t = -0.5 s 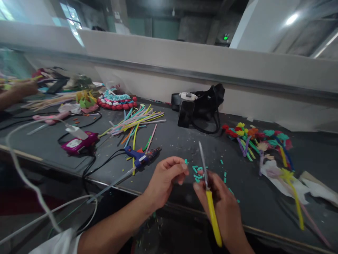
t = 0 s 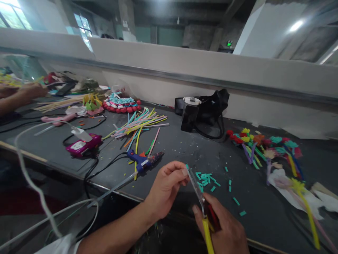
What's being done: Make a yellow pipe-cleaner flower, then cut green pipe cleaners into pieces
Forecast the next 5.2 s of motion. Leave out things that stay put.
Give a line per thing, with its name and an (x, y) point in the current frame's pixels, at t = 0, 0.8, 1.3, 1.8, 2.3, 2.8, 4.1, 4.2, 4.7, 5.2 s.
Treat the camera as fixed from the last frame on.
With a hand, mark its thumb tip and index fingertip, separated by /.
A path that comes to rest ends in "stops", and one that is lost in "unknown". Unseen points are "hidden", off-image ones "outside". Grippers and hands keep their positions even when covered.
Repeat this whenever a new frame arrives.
yellow and red handled scissors: (204, 215) (204, 217) (204, 216) (211, 216) (227, 208) (230, 213) (200, 218) (200, 219) (199, 219) (227, 209)
short green pipe-cleaner piece: (187, 167) (188, 168) (187, 168) (192, 176) hidden hidden (184, 171) (184, 170) (183, 170) (203, 198)
left hand: (189, 173)/(187, 172) (190, 174)/(188, 175) (190, 175)/(188, 175) (193, 182)/(191, 184) (199, 210)/(200, 213) (202, 210)/(200, 209) (184, 176)/(183, 177) (184, 176)/(183, 177) (183, 175)/(182, 177) (197, 198)/(197, 203)
right hand: (198, 209)/(201, 197) (199, 209)/(201, 199) (198, 210)/(199, 199) (200, 208)/(203, 200) (209, 202)/(214, 191) (211, 203)/(213, 199) (194, 211)/(197, 199) (193, 212)/(196, 200) (192, 212)/(195, 200) (206, 203)/(211, 190)

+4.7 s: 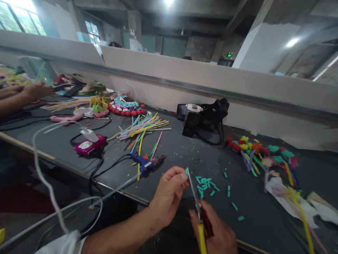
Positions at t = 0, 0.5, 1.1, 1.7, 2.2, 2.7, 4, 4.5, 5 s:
yellow and red handled scissors: (200, 220) (227, 210) (229, 213) (224, 213) (201, 219) (201, 219) (237, 225) hidden hidden
short green pipe-cleaner piece: (187, 171) (205, 199) hidden hidden (186, 171) (186, 172) hidden hidden hidden
left hand: (187, 176)/(186, 178) (199, 199)/(199, 203) (202, 208)/(201, 210) (200, 198)/(198, 198) (188, 177)/(184, 178) (187, 179)/(185, 179) (182, 180)/(183, 181) (202, 188)/(201, 189) (204, 189)/(204, 190)
right hand: (193, 213)/(197, 202) (207, 205)/(212, 193) (213, 203)/(215, 196) (208, 206)/(212, 196) (195, 212)/(198, 201) (194, 213)/(197, 202) (221, 216)/(220, 212) unknown

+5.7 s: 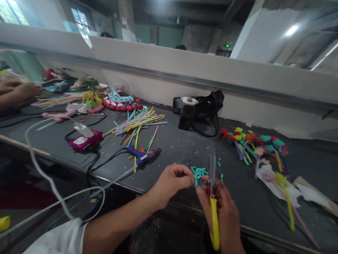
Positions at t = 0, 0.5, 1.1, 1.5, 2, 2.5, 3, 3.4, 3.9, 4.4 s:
yellow and red handled scissors: (213, 195) (197, 202) (196, 203) (198, 202) (197, 200) (196, 202) (195, 203) (196, 203) (198, 202) (222, 202)
short green pipe-cleaner piece: (195, 179) (182, 160) (182, 160) (181, 159) (181, 158) (181, 161) (181, 160) (181, 160) (182, 162) hidden
left hand: (195, 181)/(193, 182) (184, 165)/(182, 165) (184, 165)/(182, 166) (182, 165)/(180, 166) (183, 163)/(181, 165) (183, 165)/(181, 166) (183, 166)/(181, 166) (183, 166)/(181, 166) (183, 167)/(181, 168) (194, 192)/(197, 196)
right hand: (201, 188)/(204, 180) (189, 198)/(195, 187) (190, 199)/(195, 188) (190, 197)/(195, 189) (189, 196)/(194, 187) (188, 198)/(193, 188) (189, 198)/(194, 189) (190, 198)/(194, 189) (190, 198)/(193, 191) (202, 192)/(209, 185)

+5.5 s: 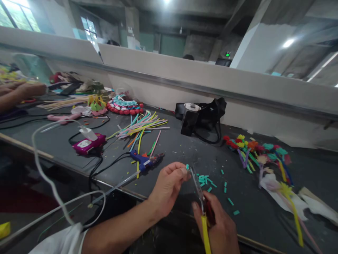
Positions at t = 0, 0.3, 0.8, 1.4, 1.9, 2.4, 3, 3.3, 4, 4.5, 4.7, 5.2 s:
yellow and red handled scissors: (203, 212) (198, 209) (197, 208) (197, 207) (206, 208) (234, 222) (223, 216) (214, 213) (199, 209) (199, 209) (205, 211) (235, 222)
short green pipe-cleaner piece: (187, 167) (186, 166) (185, 165) (184, 164) (188, 168) (190, 171) (193, 174) (194, 175) (186, 166) (186, 166) (185, 168) hidden
left hand: (187, 172)/(187, 174) (186, 169)/(186, 174) (185, 168)/(186, 173) (184, 168)/(184, 172) (187, 172)/(186, 174) (202, 206)/(207, 211) (204, 212)/(200, 212) (195, 183)/(194, 183) (187, 172)/(185, 173) (188, 172)/(185, 172) (187, 173)/(186, 174) (181, 181)/(181, 183)
right hand: (196, 206)/(200, 196) (193, 203)/(197, 193) (192, 203)/(195, 193) (195, 202)/(196, 192) (197, 201)/(201, 194) (213, 206)/(218, 198) (210, 203)/(211, 196) (204, 203)/(208, 194) (195, 204)/(198, 194) (197, 205)/(197, 195) (197, 204)/(199, 199) (219, 210)/(220, 207)

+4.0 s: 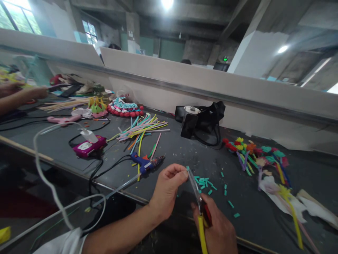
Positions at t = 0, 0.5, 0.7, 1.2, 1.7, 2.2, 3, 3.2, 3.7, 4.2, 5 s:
yellow and red handled scissors: (200, 212) (200, 212) (206, 214) (236, 225) (254, 227) (240, 212) (204, 217) (204, 217) (205, 217) (208, 221) (231, 229)
short green pipe-cleaner piece: hidden hidden hidden hidden hidden (206, 192) (191, 171) (192, 172) (193, 172) (194, 175) (202, 194)
left hand: (189, 174)/(187, 175) (190, 174)/(187, 174) (188, 175)/(187, 176) (181, 183)/(182, 186) (201, 191)/(203, 190) (204, 193)/(203, 195) (192, 175)/(190, 177) (193, 176)/(190, 177) (194, 177)/(192, 179) (194, 180)/(192, 182) (202, 214)/(205, 217)
right hand: (196, 207)/(199, 197) (199, 208)/(198, 197) (198, 207)/(200, 201) (221, 213)/(221, 209) (237, 215)/(235, 211) (225, 206)/(224, 199) (198, 211)/(200, 200) (198, 210)/(201, 200) (199, 210)/(201, 200) (200, 211)/(203, 203) (215, 212)/(218, 204)

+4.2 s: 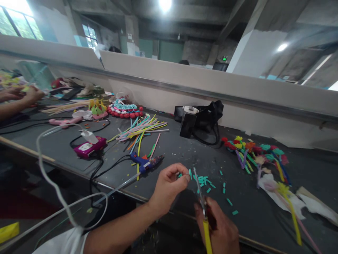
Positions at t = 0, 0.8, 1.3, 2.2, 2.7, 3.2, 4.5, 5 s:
yellow and red handled scissors: (205, 217) (227, 224) (226, 220) (205, 214) (204, 213) (219, 221) hidden (202, 215)
short green pipe-cleaner piece: (190, 173) (198, 191) (203, 203) (190, 171) (190, 171) (199, 190) hidden (187, 170)
left hand: (191, 177)/(188, 180) (198, 211)/(202, 214) (205, 206)/(201, 206) (192, 176)/(190, 179) (191, 175)/(190, 179) (196, 191)/(195, 196) (202, 207)/(200, 208) (189, 176)/(186, 176)
right hand: (198, 208)/(201, 200) (211, 208)/(214, 201) (210, 206)/(213, 198) (204, 210)/(204, 198) (203, 211)/(203, 198) (205, 209)/(211, 200) unknown

